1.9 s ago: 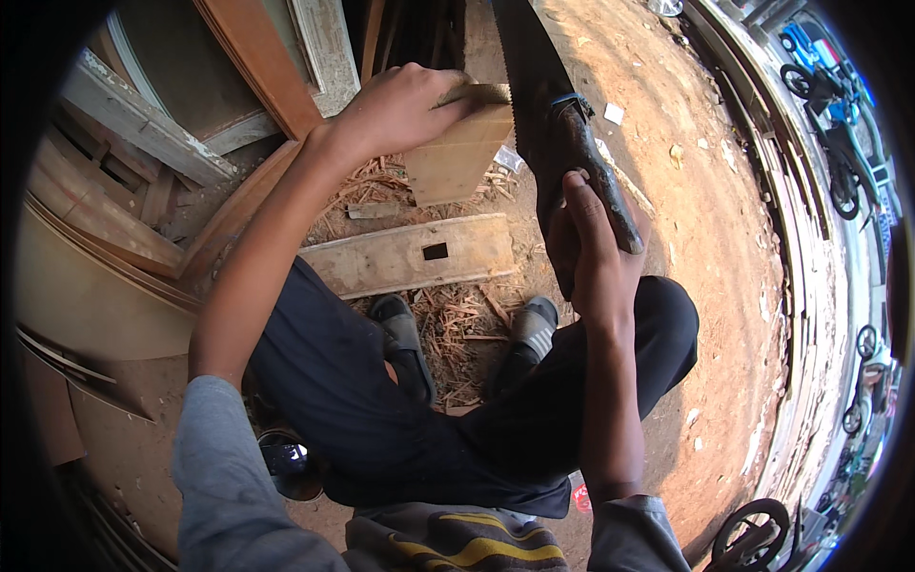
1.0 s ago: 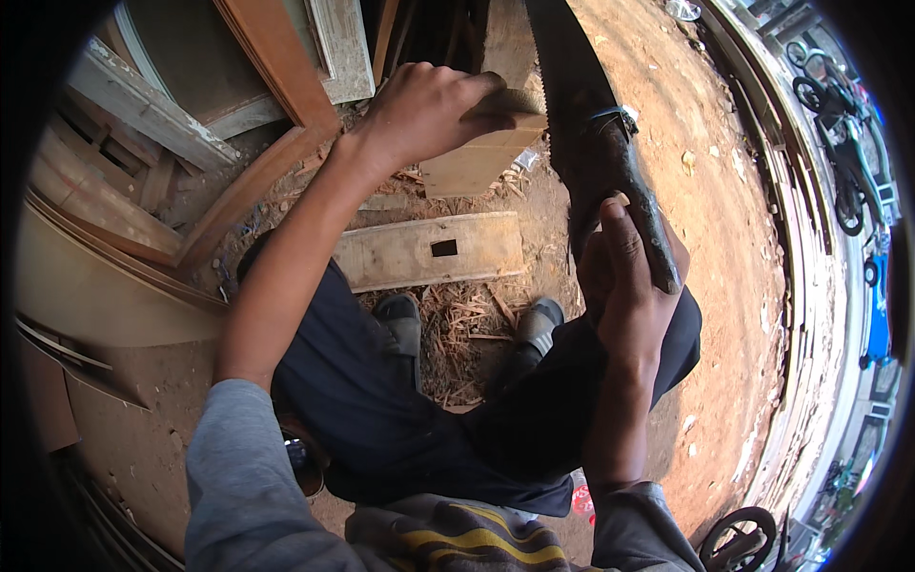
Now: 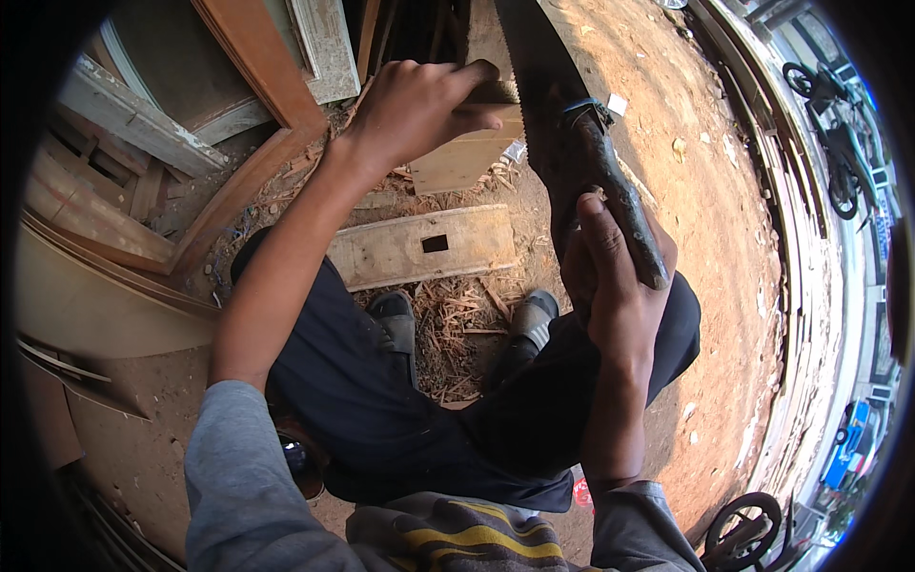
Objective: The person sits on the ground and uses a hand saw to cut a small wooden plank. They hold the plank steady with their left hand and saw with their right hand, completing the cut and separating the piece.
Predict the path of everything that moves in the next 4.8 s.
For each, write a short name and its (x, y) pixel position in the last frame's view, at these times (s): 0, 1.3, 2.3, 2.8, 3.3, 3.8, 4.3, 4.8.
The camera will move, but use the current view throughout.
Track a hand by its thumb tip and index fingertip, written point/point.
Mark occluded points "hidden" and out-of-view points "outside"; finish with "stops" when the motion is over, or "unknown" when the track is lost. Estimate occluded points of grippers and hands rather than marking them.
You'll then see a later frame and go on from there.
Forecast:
hand saw with wooden handle: (562, 103) (575, 215) (578, 201) (573, 210) (573, 216) (560, 268) (557, 254) (581, 233)
left hand: (497, 123)/(473, 83) (492, 133)/(498, 111) (494, 58)/(465, 74) (488, 75)/(463, 80) (506, 78)/(462, 84) (452, 87)/(448, 89) (448, 80)/(442, 85) (490, 51)/(455, 69)
right hand: (581, 203)/(575, 217) (573, 342)/(568, 343) (568, 320)/(564, 330) (572, 340)/(564, 347) (568, 348)/(561, 353) (563, 392)/(552, 396) (551, 382)/(547, 379) (578, 353)/(568, 362)

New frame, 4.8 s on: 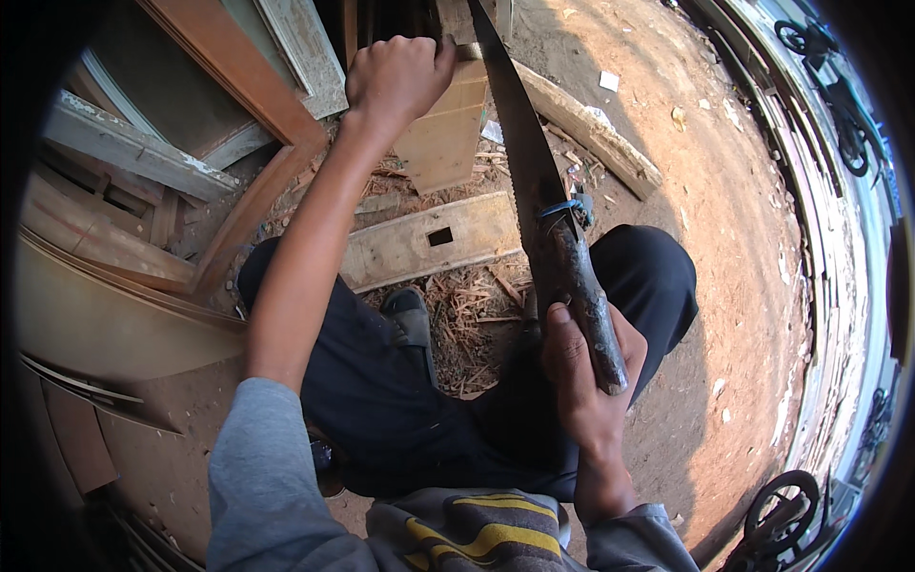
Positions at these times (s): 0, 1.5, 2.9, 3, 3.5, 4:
hand saw with wooden handle: (542, 193) (538, 218) (521, 149) (520, 207) (527, 183) (515, 133)
left hand: (448, 44)/(422, 67) (445, 63)/(420, 73) (433, 67)/(414, 72) (428, 66)/(412, 73) (453, 64)/(423, 76) (432, 62)/(417, 73)
right hand: (554, 313)/(549, 325) (556, 355)/(549, 361) (537, 287)/(529, 294) (536, 345)/(526, 337) (548, 319)/(538, 329) (531, 258)/(521, 268)

